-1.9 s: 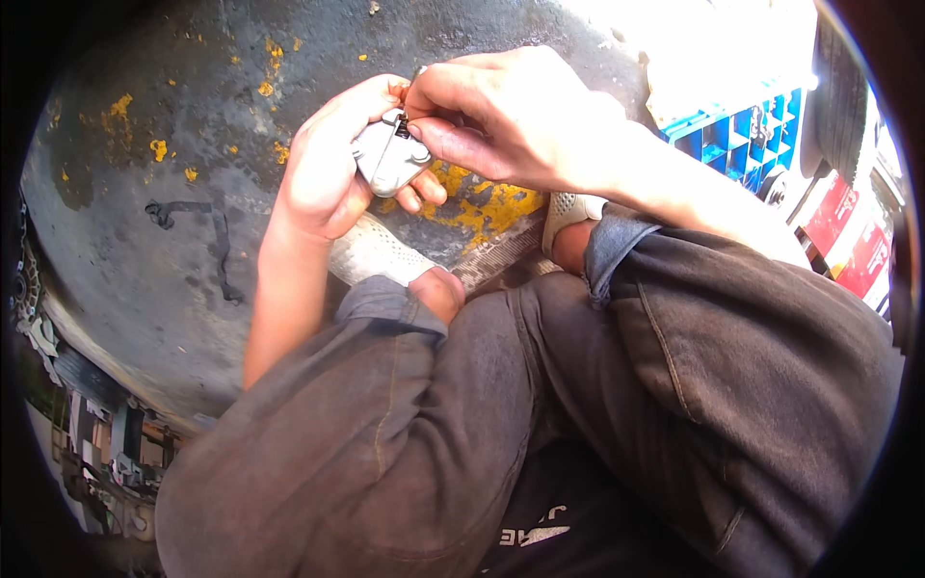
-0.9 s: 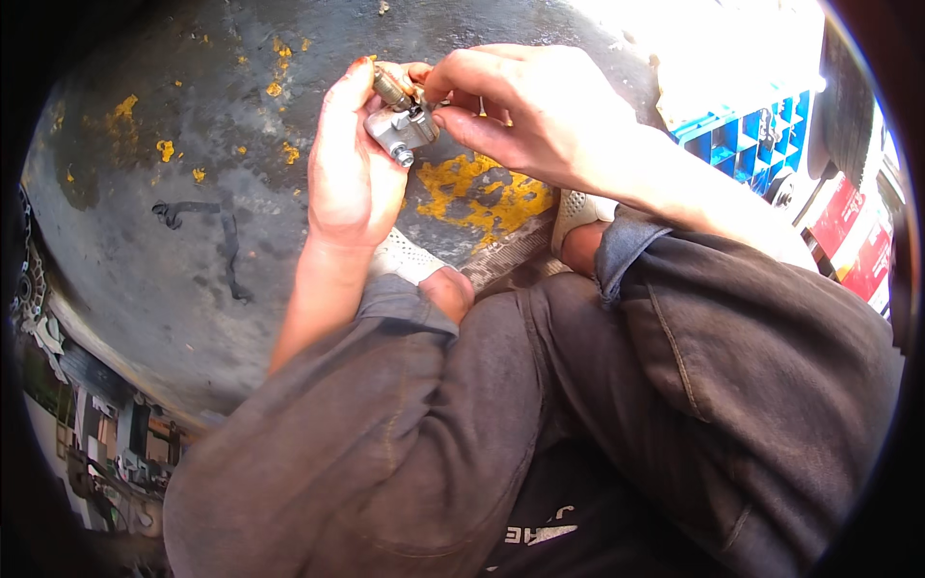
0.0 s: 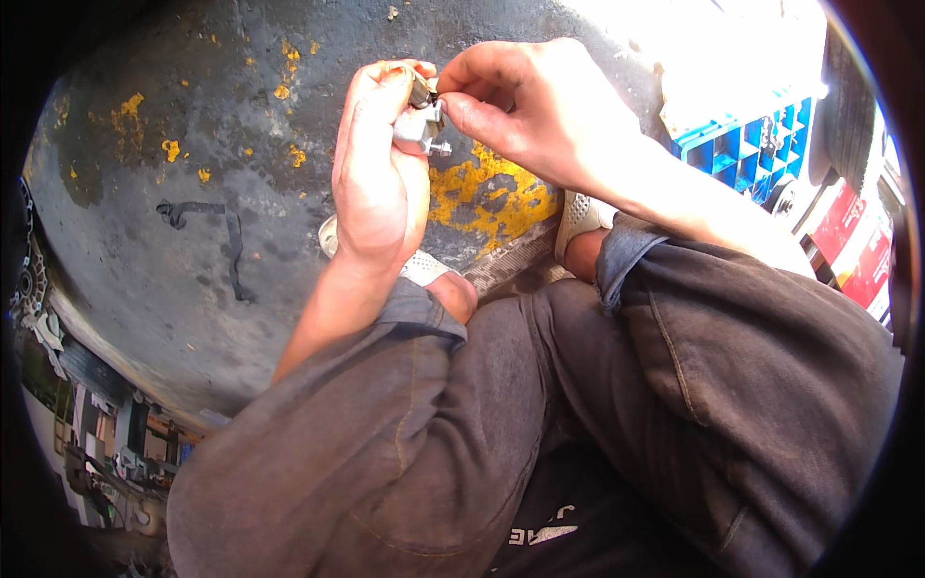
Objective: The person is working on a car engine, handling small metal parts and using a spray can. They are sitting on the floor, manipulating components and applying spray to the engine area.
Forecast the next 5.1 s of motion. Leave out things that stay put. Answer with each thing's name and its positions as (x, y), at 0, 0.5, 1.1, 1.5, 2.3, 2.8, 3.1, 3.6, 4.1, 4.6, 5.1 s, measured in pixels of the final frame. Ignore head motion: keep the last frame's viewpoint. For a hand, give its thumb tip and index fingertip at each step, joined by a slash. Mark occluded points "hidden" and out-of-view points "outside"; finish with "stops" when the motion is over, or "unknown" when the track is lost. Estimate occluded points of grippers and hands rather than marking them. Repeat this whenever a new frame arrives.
silver metal chain tensioner with ribbed plunger: (418, 124) (421, 123) (424, 125) (427, 133) (435, 135) (433, 144) (421, 155) (411, 174) (405, 174) (414, 161) (448, 152)
left hand: (382, 78)/(415, 67) (383, 74)/(414, 65) (375, 73)/(418, 69) (381, 72)/(427, 79) (411, 87)/(453, 77) (413, 87)/(459, 81) (402, 93)/(452, 96) (385, 107)/(448, 104) (393, 105)/(436, 114) (417, 98)/(447, 98) (435, 86)/(456, 99)
right hand: (451, 103)/(452, 90) (450, 109)/(456, 93) (454, 116)/(458, 95) (450, 122)/(472, 99) (449, 112)/(466, 96) (457, 125)/(462, 98) (445, 117)/(448, 99) (443, 146)/(447, 125) (446, 162)/(450, 133) (450, 135)/(449, 112) (465, 113)/(464, 96)

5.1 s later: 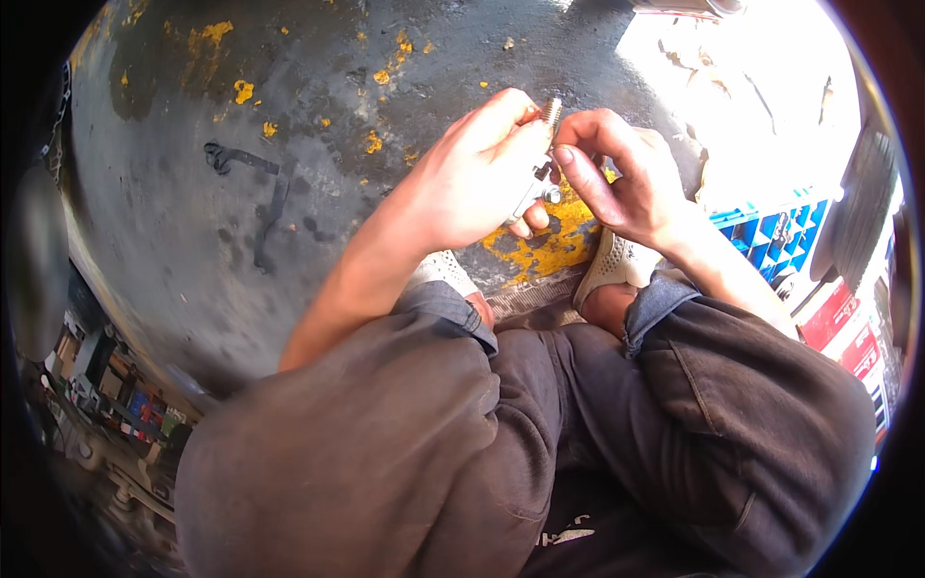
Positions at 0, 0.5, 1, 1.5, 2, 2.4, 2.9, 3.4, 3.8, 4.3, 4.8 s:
silver metal chain tensioner with ribbed plunger: (535, 185) (525, 173) (518, 178) (520, 184) (516, 173) (511, 163) (521, 164) (534, 164) (537, 171) (533, 164) (536, 171)
left hand: (544, 126)/(552, 142) (521, 97)/(557, 120) (527, 102)/(552, 134) (531, 125)/(560, 153) (511, 102)/(533, 129) (505, 99)/(528, 122) (515, 105)/(539, 121) (514, 104)/(549, 109) (513, 105)/(545, 117) (520, 94)/(550, 114) (533, 117)/(558, 132)
right hand: (561, 157)/(562, 141) (552, 155)/(558, 133) (553, 176)/(557, 158) (557, 186)/(570, 167) (551, 168)/(554, 149) (541, 151)/(548, 156) (549, 153)/(549, 145) (557, 153)/(554, 135) (561, 164)/(559, 147) (566, 164)/(564, 148) (561, 178)/(566, 160)

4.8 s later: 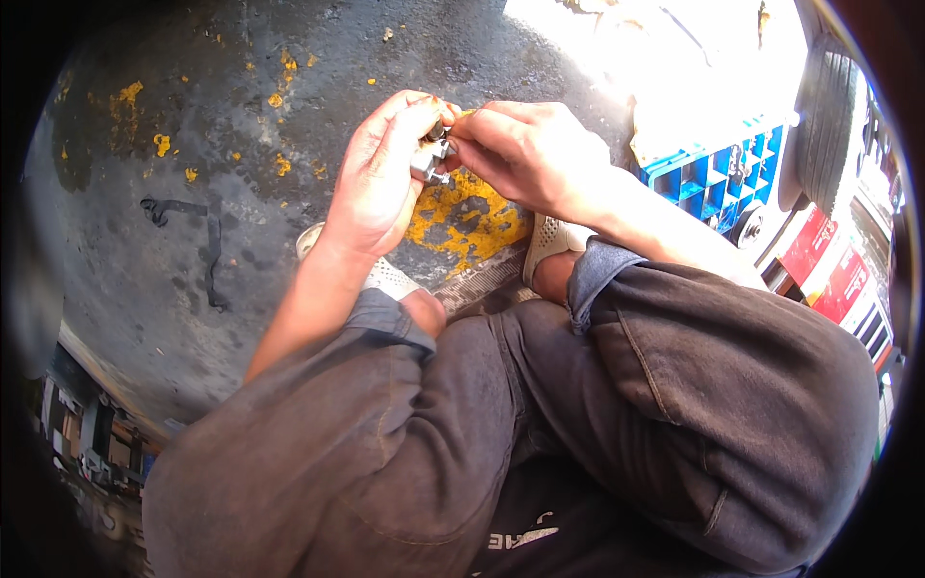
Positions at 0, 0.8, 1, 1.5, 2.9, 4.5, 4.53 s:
left hand: (415, 101)/(445, 110) (407, 110)/(438, 102) (402, 118)/(427, 103) (439, 199)/(420, 100) (415, 123)/(446, 116) (421, 173)/(432, 129) (422, 172)/(430, 129)
right hand: (460, 156)/(462, 136) (457, 156)/(461, 144) (457, 159)/(457, 152) (475, 188)/(440, 154) (462, 169)/(458, 150) (454, 184)/(461, 172) (456, 185)/(464, 172)

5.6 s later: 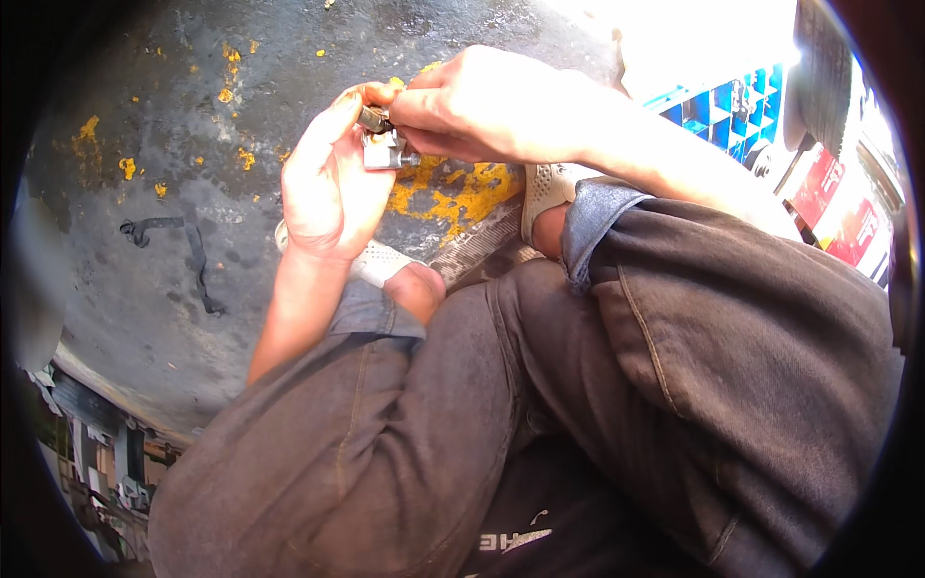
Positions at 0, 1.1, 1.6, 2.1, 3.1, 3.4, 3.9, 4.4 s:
silver metal chain tensioner with ribbed plunger: (383, 144) (391, 147) (381, 157) (378, 152) (353, 144) (347, 150) stops
left hand: (330, 100)/(383, 81) (357, 107)/(396, 86) (351, 111)/(381, 92) (364, 114)/(381, 80) (276, 123)/(324, 79) (257, 132)/(314, 87) (251, 137)/(324, 86) (259, 114)/(325, 94)
right hand: (418, 143)/(420, 124) (420, 144)/(418, 121) (410, 158)/(420, 135) (412, 147)/(404, 129) (388, 107)/(383, 81) (383, 109)/(381, 84) (380, 113)/(372, 84) (380, 116)/(376, 92)

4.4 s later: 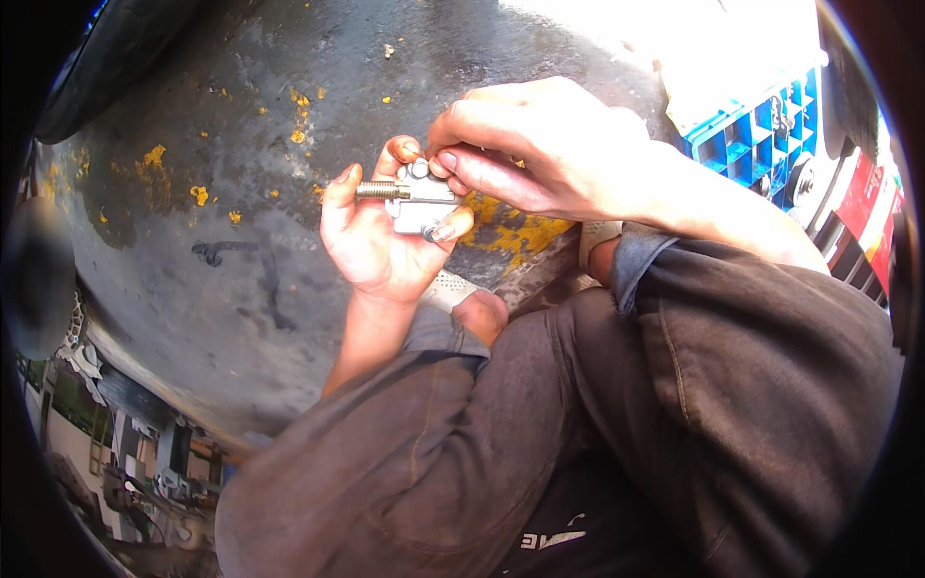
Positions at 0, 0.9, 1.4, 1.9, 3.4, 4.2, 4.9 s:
silver metal chain tensioner with ribbed plunger: (419, 199) (420, 202) (428, 192) (419, 189) (637, 34) (648, 37) (641, 34)
left hand: (336, 163)/(398, 149) (360, 156)/(416, 153) (366, 146)/(429, 125) (359, 139)/(430, 125) outside/(658, 23) outside/(658, 24) (653, 31)/outside
right hand: (451, 175)/(444, 150) (456, 182)/(456, 156) (463, 175)/(454, 151) (537, 103)/(531, 84) (667, 19)/(670, 26) (669, 29)/(669, 29) (694, 42)/(696, 38)

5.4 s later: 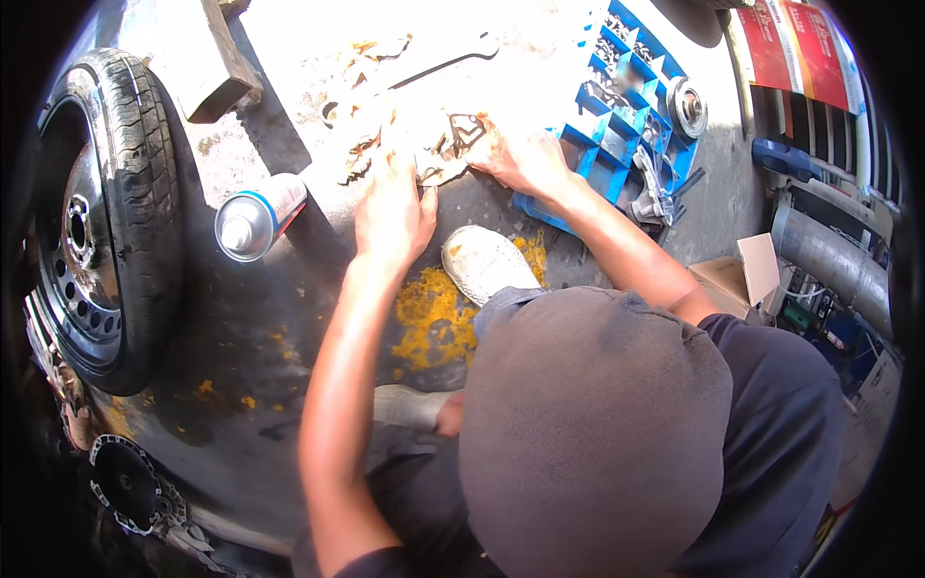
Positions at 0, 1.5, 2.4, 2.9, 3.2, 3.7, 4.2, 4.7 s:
silver metal chain tensioner with ribbed plunger: (426, 163) (428, 171) (419, 157) (403, 158) (392, 169) (376, 178) stops
small black gasket: (465, 133) hidden (444, 128) (455, 104) (397, 171) (379, 180) (383, 175) (376, 184)
left hand: (427, 189)/(402, 142) (392, 148)/(429, 124) (437, 160)/(419, 128) (345, 157)/(392, 121) (315, 161)/(373, 110) (304, 172)/(330, 180) (320, 170)/(370, 137) (322, 169)/(364, 149)
right hand: (474, 152)/(487, 116) (421, 146)/(410, 137) (454, 118)/(447, 105) (455, 113)/(446, 91) (437, 182)/(417, 155) (412, 224)/(391, 168) (404, 213)/(388, 148) (413, 161)/(400, 145)

